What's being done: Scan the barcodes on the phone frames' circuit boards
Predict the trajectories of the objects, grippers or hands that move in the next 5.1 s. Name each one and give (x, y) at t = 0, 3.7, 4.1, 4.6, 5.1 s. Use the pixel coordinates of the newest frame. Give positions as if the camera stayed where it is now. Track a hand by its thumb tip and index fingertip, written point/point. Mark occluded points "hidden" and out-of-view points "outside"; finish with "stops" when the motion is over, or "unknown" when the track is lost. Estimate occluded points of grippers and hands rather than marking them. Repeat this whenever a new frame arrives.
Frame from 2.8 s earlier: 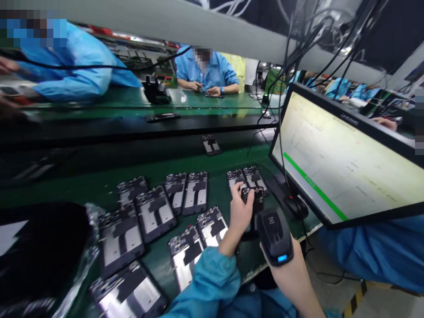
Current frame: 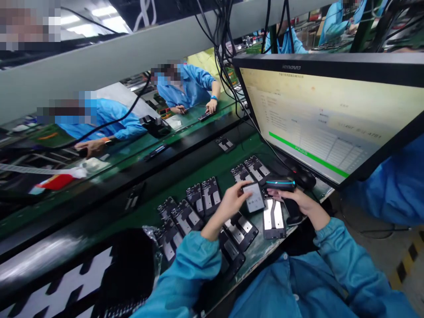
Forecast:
black handheld barcode scanner: (282, 186) (231, 248) (229, 223) (216, 222) (213, 222)
black phone frame with circuit board: (225, 144) (208, 207) (209, 201) stops
left hand: (252, 193)/(253, 184) (198, 193)/(212, 190) (201, 192)/(206, 190) (190, 197)/(204, 205) (194, 198)/(202, 208)
right hand: (278, 195)/(272, 190) (227, 278)/(222, 240) (227, 236)/(224, 222) (215, 237)/(205, 225) (211, 236)/(201, 226)

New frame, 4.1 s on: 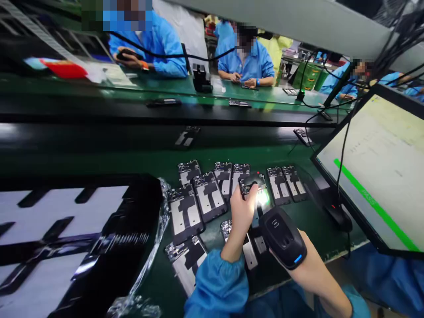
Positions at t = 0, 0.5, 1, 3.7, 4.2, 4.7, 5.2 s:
black handheld barcode scanner: (282, 237) (278, 232) (285, 234) (352, 229) (355, 228) (354, 228) (349, 226)
black phone frame with circuit board: (255, 196) (259, 195) (259, 198) (296, 239) stops
left hand: (257, 185)/(254, 182) (247, 185)/(250, 198) (249, 187)/(249, 201) (306, 211)/(301, 218) (307, 212)/(302, 218) unknown
right hand: (277, 251)/(275, 231) (273, 249)/(265, 228) (278, 248)/(271, 231) (347, 243)/(356, 247) (353, 244)/(357, 246) (355, 245)/(346, 238) (349, 243)/(342, 237)

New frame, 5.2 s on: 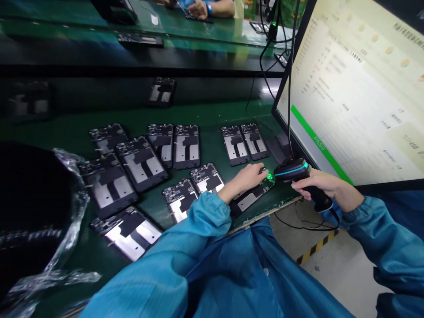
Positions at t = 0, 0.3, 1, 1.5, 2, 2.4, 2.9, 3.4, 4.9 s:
black handheld barcode scanner: (296, 173) (295, 172) (306, 173) (308, 177) (304, 177) (299, 176) (293, 176) (288, 171) (289, 167)
right hand: (292, 188)/(290, 184) (292, 187)/(292, 185) (302, 190)/(312, 192) (303, 194)/(308, 196) (298, 194)/(302, 194) (294, 194)/(295, 190) (290, 192)/(284, 185) (285, 185)/(281, 181) (287, 184)/(286, 181)

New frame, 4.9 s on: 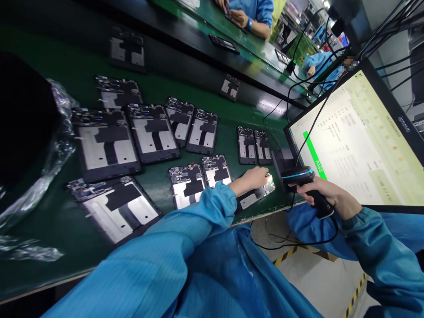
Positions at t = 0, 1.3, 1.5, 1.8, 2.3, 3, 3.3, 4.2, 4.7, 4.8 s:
black handheld barcode scanner: (301, 178) (300, 190) (301, 190) (302, 191) (303, 193) (298, 197) (301, 197) (290, 191) stops
black phone frame with circuit board: (256, 192) (260, 197) (259, 197) (259, 198) (260, 201) (259, 206) (259, 206) (251, 207) stops
left hand: (269, 177)/(265, 179) (271, 198)/(267, 183) (270, 200)/(267, 184) (269, 201)/(267, 186) (268, 204)/(269, 188) (266, 211)/(268, 194) stops
right hand: (298, 192)/(294, 189) (293, 200)/(299, 201) (293, 200)/(299, 202) (294, 200)/(299, 203) (297, 205)/(303, 205) (293, 211)/(299, 210) (296, 211)/(301, 210) (286, 205)/(291, 205) (287, 208)/(294, 207) (288, 209)/(294, 207)

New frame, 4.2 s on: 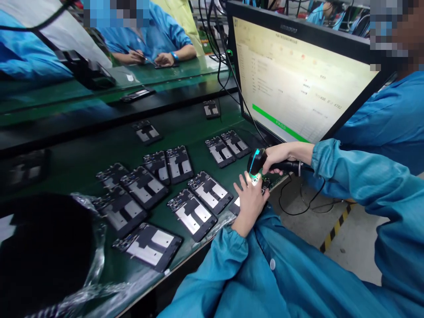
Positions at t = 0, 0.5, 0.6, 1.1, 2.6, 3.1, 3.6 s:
black handheld barcode scanner: (260, 162) (260, 161) (260, 161) (259, 161) (260, 168) (250, 153) (249, 161)
black phone frame with circuit board: (249, 194) (251, 193) (251, 193) (251, 192) (257, 185) (211, 106) (211, 106)
left hand: (266, 189)/(260, 175) (266, 189)/(259, 175) (266, 189)/(259, 174) (266, 189)/(260, 174) (239, 164)/(247, 166) outside (182, 153)/(177, 147)
right hand: (264, 175)/(268, 173) (264, 177)/(268, 172) (264, 177)/(269, 172) (265, 176)/(268, 173) (257, 178)/(253, 177) (245, 160)/(242, 160) (244, 176)/(241, 168)

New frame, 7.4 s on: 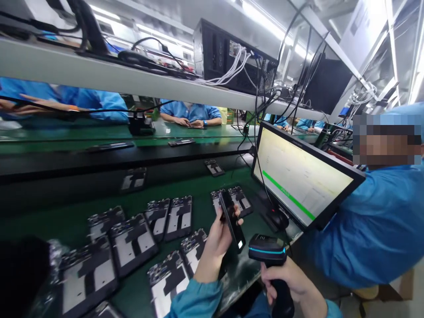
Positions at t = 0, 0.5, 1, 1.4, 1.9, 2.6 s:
black handheld barcode scanner: (268, 253) (269, 246) (273, 248) (264, 237) (249, 234) (253, 229)
black phone frame with circuit board: (233, 221) (235, 212) (245, 216) (247, 217) (241, 210) (236, 214)
left hand: (225, 206)/(233, 205) (232, 195)/(244, 197) (245, 201)/(244, 200) (245, 201)/(243, 200) (231, 202)/(235, 211) (226, 205)/(227, 214)
right hand: (263, 275)/(266, 277) (266, 274)/(267, 275) (262, 265)/(266, 249) (253, 252)/(256, 241) (243, 253)/(241, 235) (238, 248)/(245, 234)

